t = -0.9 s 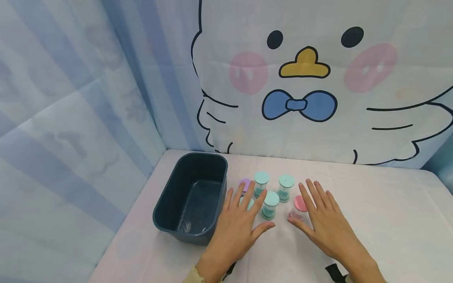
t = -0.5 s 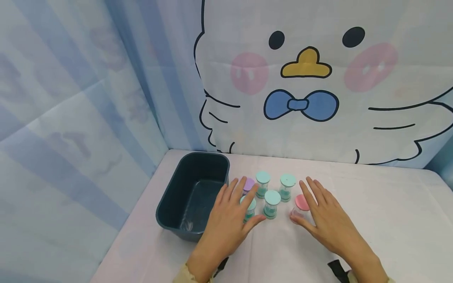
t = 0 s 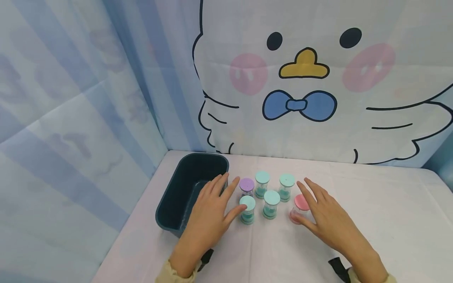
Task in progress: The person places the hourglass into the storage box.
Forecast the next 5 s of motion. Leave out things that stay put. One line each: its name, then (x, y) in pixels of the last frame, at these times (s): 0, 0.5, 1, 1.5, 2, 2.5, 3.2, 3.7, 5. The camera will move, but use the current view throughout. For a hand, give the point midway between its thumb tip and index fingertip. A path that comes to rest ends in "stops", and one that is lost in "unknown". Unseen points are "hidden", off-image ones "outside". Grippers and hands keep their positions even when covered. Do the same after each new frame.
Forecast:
pink hourglass: (299, 208) (299, 208) (299, 208) (299, 208) (299, 208) (299, 209) (299, 208) (299, 198) (279, 180)
left hand: (244, 192) (221, 186) (203, 185) (190, 183) (180, 183) (174, 183) stops
right hand: (295, 198) (295, 200) (295, 200) (298, 203) (298, 204) (298, 204) (299, 202) (300, 194) (280, 175)

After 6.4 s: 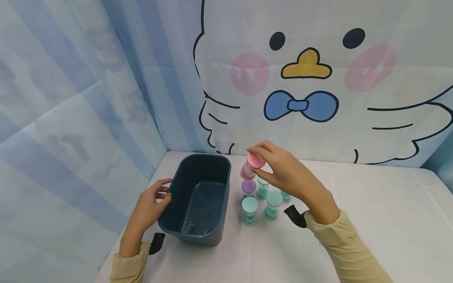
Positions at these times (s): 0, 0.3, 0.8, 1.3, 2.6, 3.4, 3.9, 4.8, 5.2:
pink hourglass: (252, 166) (244, 164) (230, 164) (220, 164) (201, 167) (199, 172) (199, 176) (201, 180) (202, 180)
right hand: (251, 163) (244, 162) (229, 161) (218, 161) (196, 161) (194, 165) (196, 169) stops

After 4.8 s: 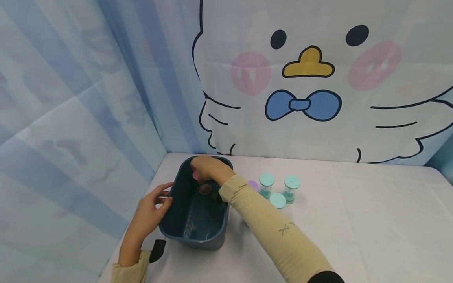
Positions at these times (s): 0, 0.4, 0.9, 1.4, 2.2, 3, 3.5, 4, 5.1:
right hand: (199, 176) (197, 174) (201, 171) (205, 169) (223, 169) (242, 172) (256, 175) (268, 178) (286, 184)

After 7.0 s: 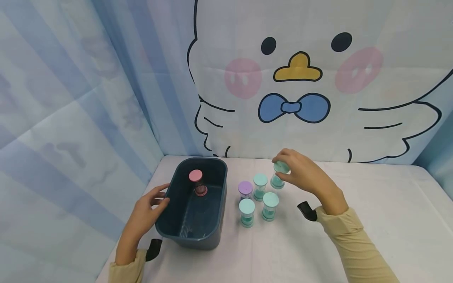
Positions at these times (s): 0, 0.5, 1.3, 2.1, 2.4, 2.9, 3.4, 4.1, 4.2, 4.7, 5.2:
mint green hourglass: (280, 175) (275, 171) (272, 166) (255, 160) (248, 160) (241, 158) (233, 158) (224, 161) (224, 161) (218, 161) (213, 165)
right hand: (276, 170) (271, 167) (268, 161) (252, 155) (245, 154) (237, 152) (230, 152) (221, 154) (220, 154) (215, 155) (210, 159)

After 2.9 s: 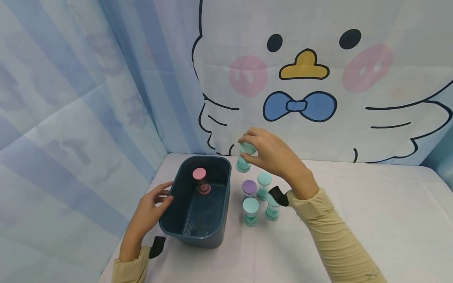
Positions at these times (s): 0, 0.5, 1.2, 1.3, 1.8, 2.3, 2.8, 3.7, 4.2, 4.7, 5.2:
mint green hourglass: (246, 157) (237, 157) (229, 159) (228, 160) (223, 160) (218, 164) (218, 169) (217, 175) (217, 178) stops
right hand: (242, 151) (234, 151) (225, 153) (225, 153) (220, 153) (214, 157) (212, 161) (212, 168) (212, 172) (211, 175) (212, 177)

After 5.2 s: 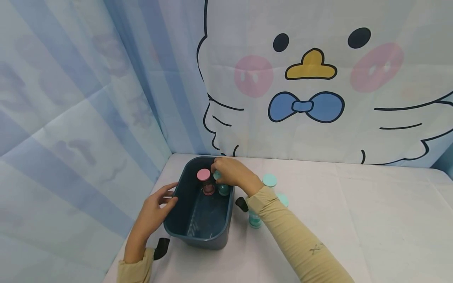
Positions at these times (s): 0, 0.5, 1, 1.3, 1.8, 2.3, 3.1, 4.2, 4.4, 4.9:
right hand: (217, 178) (216, 179) (217, 176) (218, 175) (223, 173) (233, 172) (253, 172) (266, 182) stops

